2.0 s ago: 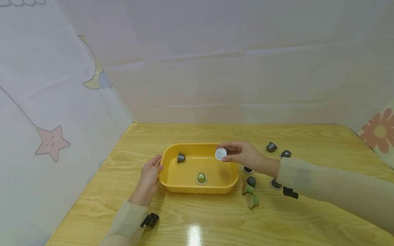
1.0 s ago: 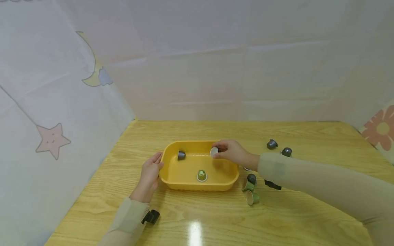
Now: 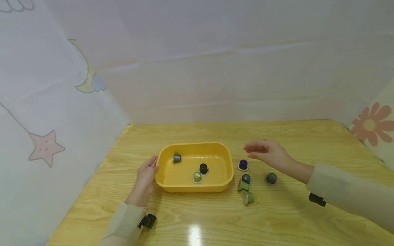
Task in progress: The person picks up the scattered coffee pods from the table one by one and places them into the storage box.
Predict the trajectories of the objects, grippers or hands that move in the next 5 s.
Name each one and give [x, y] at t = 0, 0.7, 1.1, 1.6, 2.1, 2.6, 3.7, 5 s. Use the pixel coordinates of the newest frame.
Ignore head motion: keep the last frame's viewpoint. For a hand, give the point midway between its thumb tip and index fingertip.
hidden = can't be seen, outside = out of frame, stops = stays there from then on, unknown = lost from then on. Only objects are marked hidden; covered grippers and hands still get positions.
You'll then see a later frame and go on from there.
gray coffee pod: [271, 178] [271, 178] [271, 178] [271, 178] [271, 178] [271, 178] [261, 168] [230, 149]
right hand: [251, 151] [270, 159] [275, 164] [273, 172] [273, 177] [274, 180] [263, 168] [233, 148]

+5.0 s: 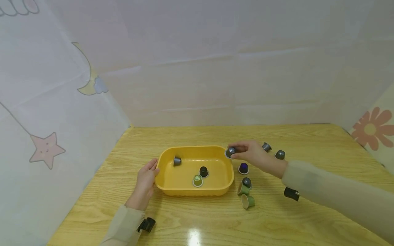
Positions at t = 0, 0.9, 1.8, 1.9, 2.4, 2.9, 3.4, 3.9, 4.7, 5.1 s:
gray coffee pod: [230, 152] [214, 153] [211, 152] [211, 153] [204, 161] stops
right hand: [234, 151] [217, 152] [213, 151] [213, 151] [226, 146] [242, 151] [246, 158] [246, 164] [247, 167] [250, 163]

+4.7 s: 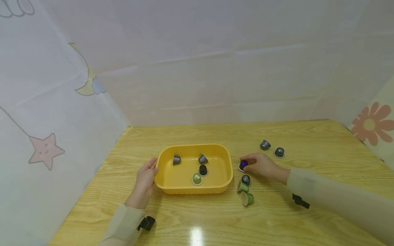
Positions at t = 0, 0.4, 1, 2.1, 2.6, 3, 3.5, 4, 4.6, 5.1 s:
purple coffee pod: [243, 165] [246, 162] [248, 159] [237, 158] [228, 160] [222, 162] [216, 166] [211, 167] [210, 170] [215, 183]
right hand: [246, 165] [249, 161] [251, 158] [240, 156] [232, 159] [226, 162] [219, 166] [214, 167] [213, 167] [226, 162]

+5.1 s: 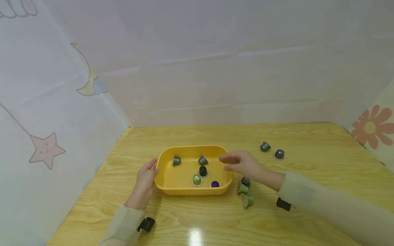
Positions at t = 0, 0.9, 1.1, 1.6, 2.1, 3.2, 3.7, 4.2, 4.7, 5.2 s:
dark gray coffee pod: [279, 154] [279, 154] [279, 154] [279, 154] [279, 154] [279, 154] [280, 154] [273, 152] [258, 150] [238, 154]
right hand: [226, 164] [261, 159] [266, 157] [276, 154] [282, 152] [282, 150] [282, 153] [275, 151] [259, 150] [239, 154]

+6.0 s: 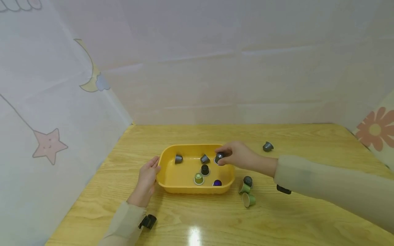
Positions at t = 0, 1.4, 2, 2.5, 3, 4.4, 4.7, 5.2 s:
dark gray coffee pod: [220, 159] [192, 168] [187, 169] [181, 182] stops
right hand: [221, 159] [192, 169] [185, 172] [188, 170] [206, 166] [247, 153] [254, 150] [264, 145]

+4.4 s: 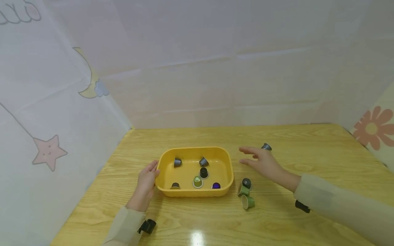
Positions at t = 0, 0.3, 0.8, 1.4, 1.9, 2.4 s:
right hand: [244, 155] [252, 151] [262, 147] [267, 144] stops

